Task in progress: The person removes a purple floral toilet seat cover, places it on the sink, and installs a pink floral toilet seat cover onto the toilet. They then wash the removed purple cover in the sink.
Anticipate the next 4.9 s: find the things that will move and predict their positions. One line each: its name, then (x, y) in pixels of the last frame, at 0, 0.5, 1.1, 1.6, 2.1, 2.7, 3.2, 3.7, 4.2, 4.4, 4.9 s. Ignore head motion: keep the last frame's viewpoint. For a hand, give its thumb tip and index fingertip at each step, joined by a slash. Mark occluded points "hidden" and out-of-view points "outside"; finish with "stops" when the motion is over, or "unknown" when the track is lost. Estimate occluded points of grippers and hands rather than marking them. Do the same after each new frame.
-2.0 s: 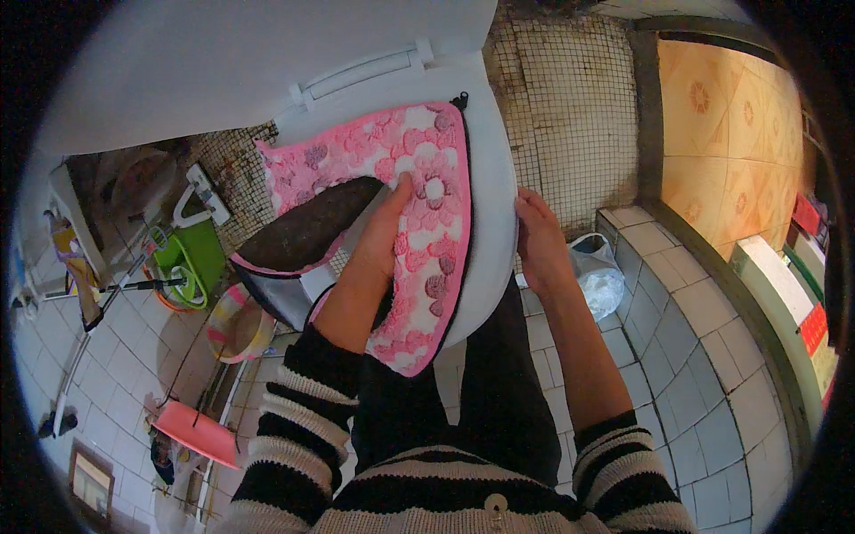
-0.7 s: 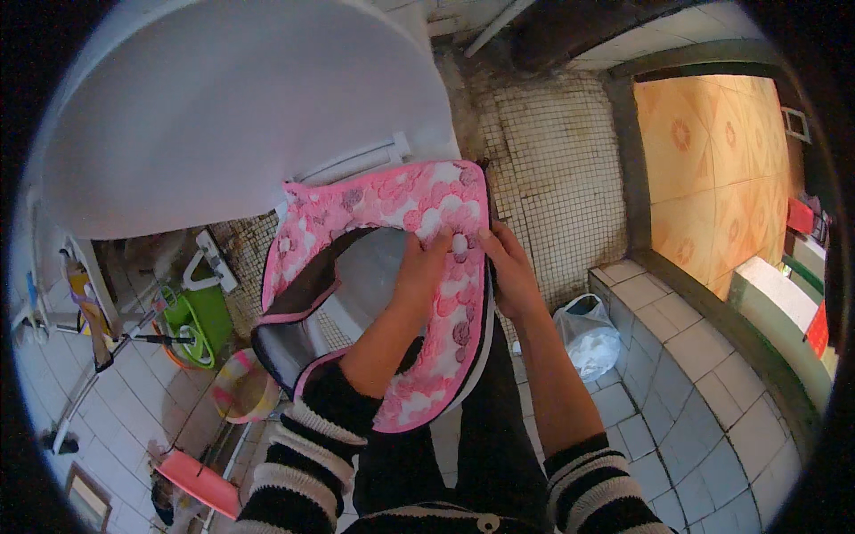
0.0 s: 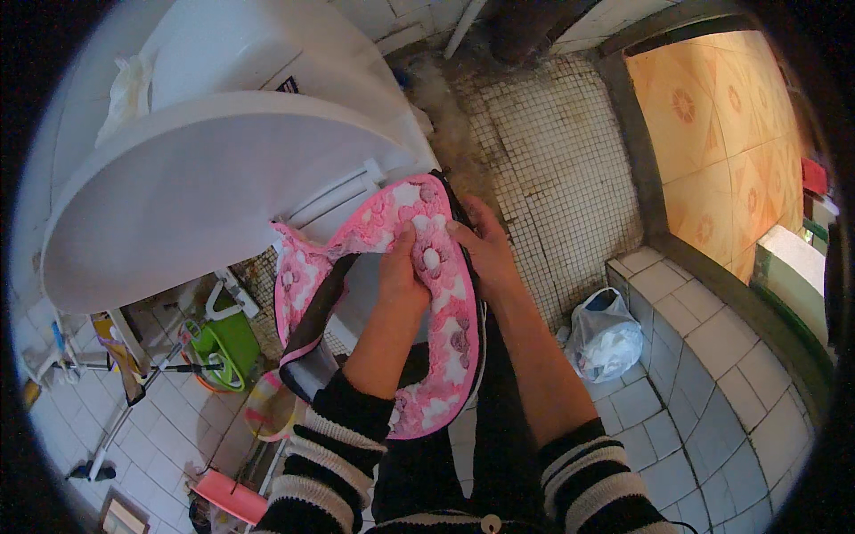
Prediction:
white toilet seat: (478, 334) (479, 332) (471, 266) stops
left hand: (411, 225)/(422, 219) (433, 211)/(417, 188) (423, 186)/(427, 184) (416, 196)/(414, 187) (409, 192)/(411, 180) (416, 197)/(419, 188) (414, 190)/(415, 179) (413, 185)/(413, 174) (414, 193)/(420, 185) (409, 193)/(413, 185) (423, 189)/(426, 180)
right hand: (454, 222)/(458, 207) (463, 210)/(460, 189) (448, 193)/(439, 179) (440, 204)/(428, 181) (433, 191)/(428, 196) (432, 187)/(426, 195) (432, 185)/(435, 197) (431, 185)/(434, 197) (434, 185)/(436, 195) (432, 186)/(431, 195) (444, 175)/(436, 179)

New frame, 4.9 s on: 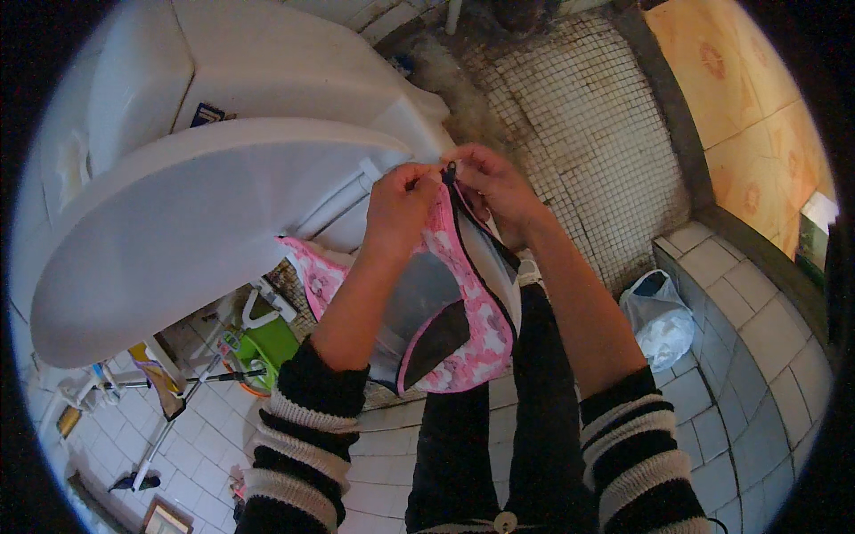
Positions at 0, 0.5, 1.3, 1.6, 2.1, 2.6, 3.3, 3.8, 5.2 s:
pink floral toilet seat cover: (434, 280) (441, 276) (450, 269) (443, 283) (419, 285) (414, 318) (422, 307) (424, 293) (411, 318)
white toilet seat: (494, 267) hidden hidden hidden hidden hidden hidden (370, 392) (395, 443)
left hand: (434, 184)/(438, 172) (449, 177)/(458, 165) (457, 159)/(460, 157) (456, 176)/(456, 154) (485, 341)/(477, 319) (492, 370)/(502, 340) (492, 350)/(494, 335) (390, 374)/(369, 355) (381, 399)/(386, 390)
right hand: (455, 165)/(449, 170) (480, 177)/(474, 164) (523, 245)/(521, 235) (529, 282)/(530, 275) (530, 278)/(530, 271) (531, 280)/(533, 272) (510, 369)/(514, 343) (528, 321)/(527, 297) (505, 385)/(515, 339)

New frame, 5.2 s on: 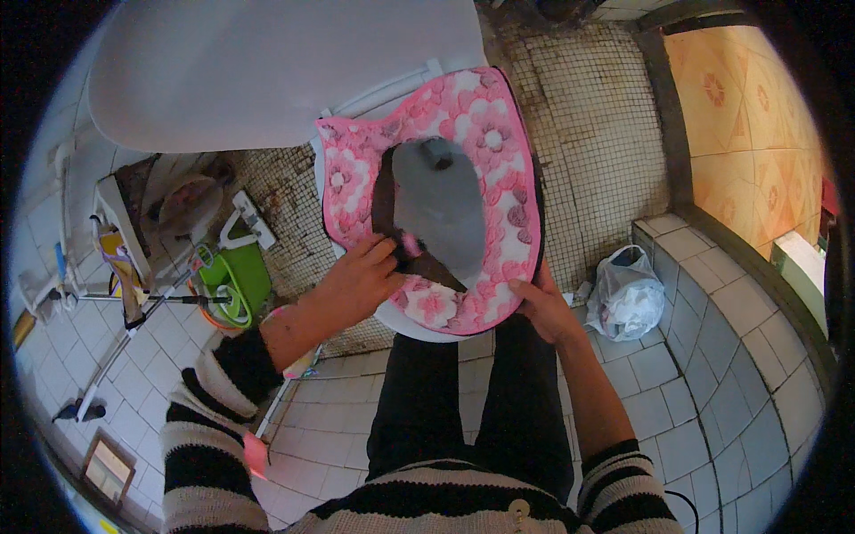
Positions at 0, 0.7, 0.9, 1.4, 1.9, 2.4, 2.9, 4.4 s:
pink floral toilet seat cover: (434, 203) (438, 203) (436, 199) (436, 186) (456, 192) (453, 194) (434, 194) (410, 190)
white toilet seat: (407, 320) (371, 289) hidden hidden hidden hidden hidden (360, 219)
left hand: (388, 284)/(396, 274) (399, 286)/(400, 263) (400, 278)/(402, 252) (487, 204)/(496, 179) (500, 141)/(513, 133) (498, 139)/(513, 129) (381, 216)/(363, 199) (322, 188)/(321, 175)
right hand: (514, 282)/(522, 247) (511, 278)/(521, 242) (509, 276)/(519, 242) (530, 240)/(545, 213) (537, 176)/(536, 170) (496, 324)/(497, 322) (432, 308)/(437, 307) (364, 204)/(391, 200)

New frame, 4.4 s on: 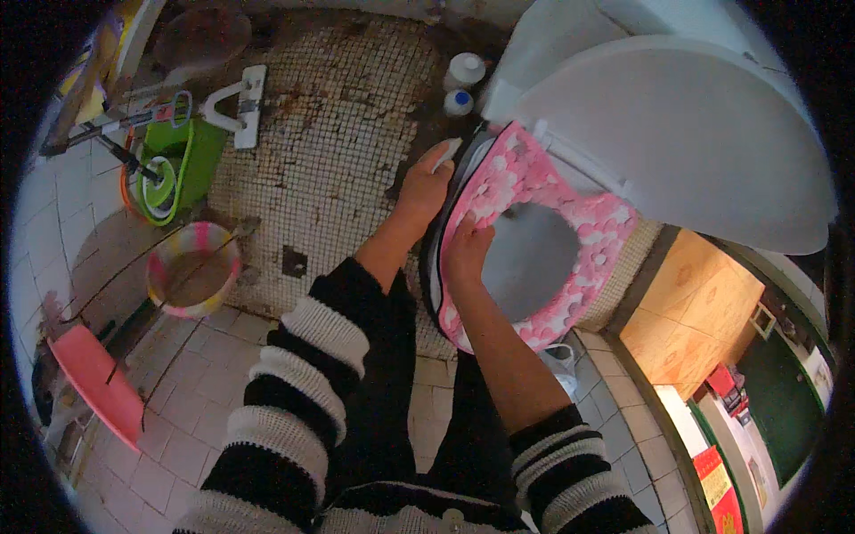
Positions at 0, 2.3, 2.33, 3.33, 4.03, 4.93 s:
left hand: (447, 165)/(445, 147) (423, 207)/(429, 201) (424, 204)/(430, 196) (472, 164)/(461, 158) (462, 172)/(450, 160) (433, 215)/(435, 202)
right hand: (466, 212)/(473, 220) (510, 347)/(507, 345) (517, 346)/(516, 345) (628, 202)/(627, 214) (579, 204)/(590, 177) (429, 295)/(440, 263)

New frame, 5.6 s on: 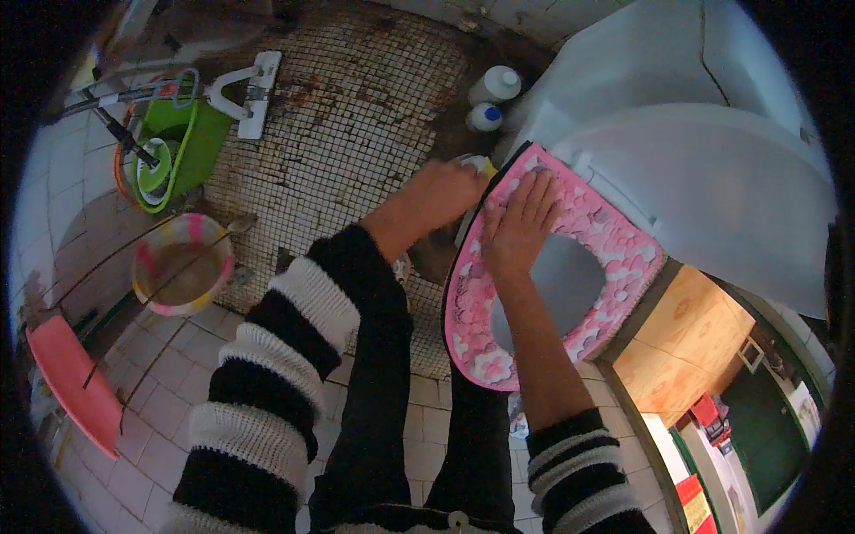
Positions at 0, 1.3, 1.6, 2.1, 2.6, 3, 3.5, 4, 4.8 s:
pink floral toilet seat cover: (548, 260) (527, 257) stops
left hand: (472, 192)/(473, 184) (167, 396)/(184, 389) (43, 228)/(48, 234) (39, 214)/(43, 210) unknown
right hand: (495, 202)/(534, 175) (277, 370)/(257, 337) unknown

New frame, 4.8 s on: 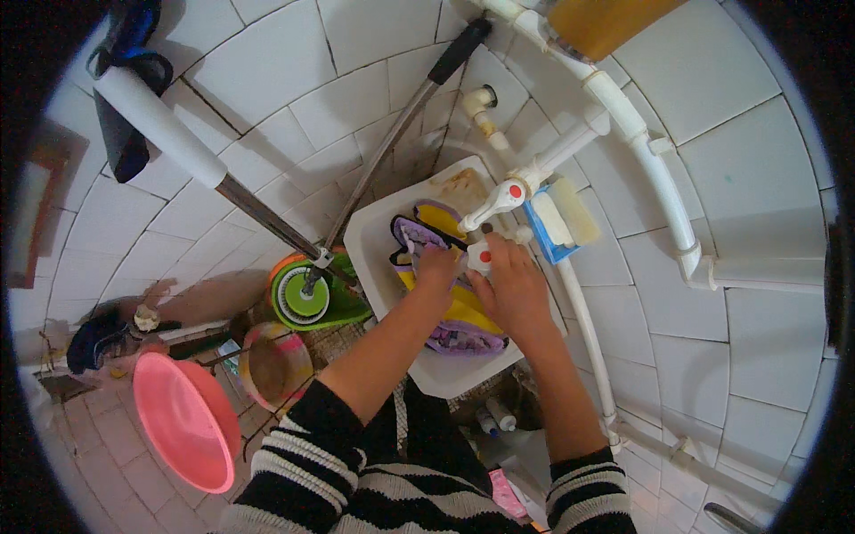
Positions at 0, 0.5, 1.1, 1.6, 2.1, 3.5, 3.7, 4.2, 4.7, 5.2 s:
purple floral toilet seat cover with yellow lining: (448, 287) (450, 288) (427, 311) (418, 338) (453, 348) (432, 372) (432, 372) (432, 372) (432, 372) (444, 287)
white faucet knob with red cap: (485, 256) (491, 262) (491, 262) hidden hidden (458, 248) (480, 276) (481, 236) (476, 226) (477, 240)
left hand: (457, 270)/(455, 264) (455, 266)/(454, 256) (466, 251)/(462, 221) (541, 256)/(524, 248) unknown
right hand: (478, 274)/(494, 237) (471, 320)/(495, 301) (468, 300)/(483, 280) (486, 278)/(496, 248) (507, 273)/(513, 258) (492, 277)/(494, 248) (501, 281)/(506, 253) (487, 269)/(491, 246) (485, 262)/(497, 239) (467, 333)/(487, 313)

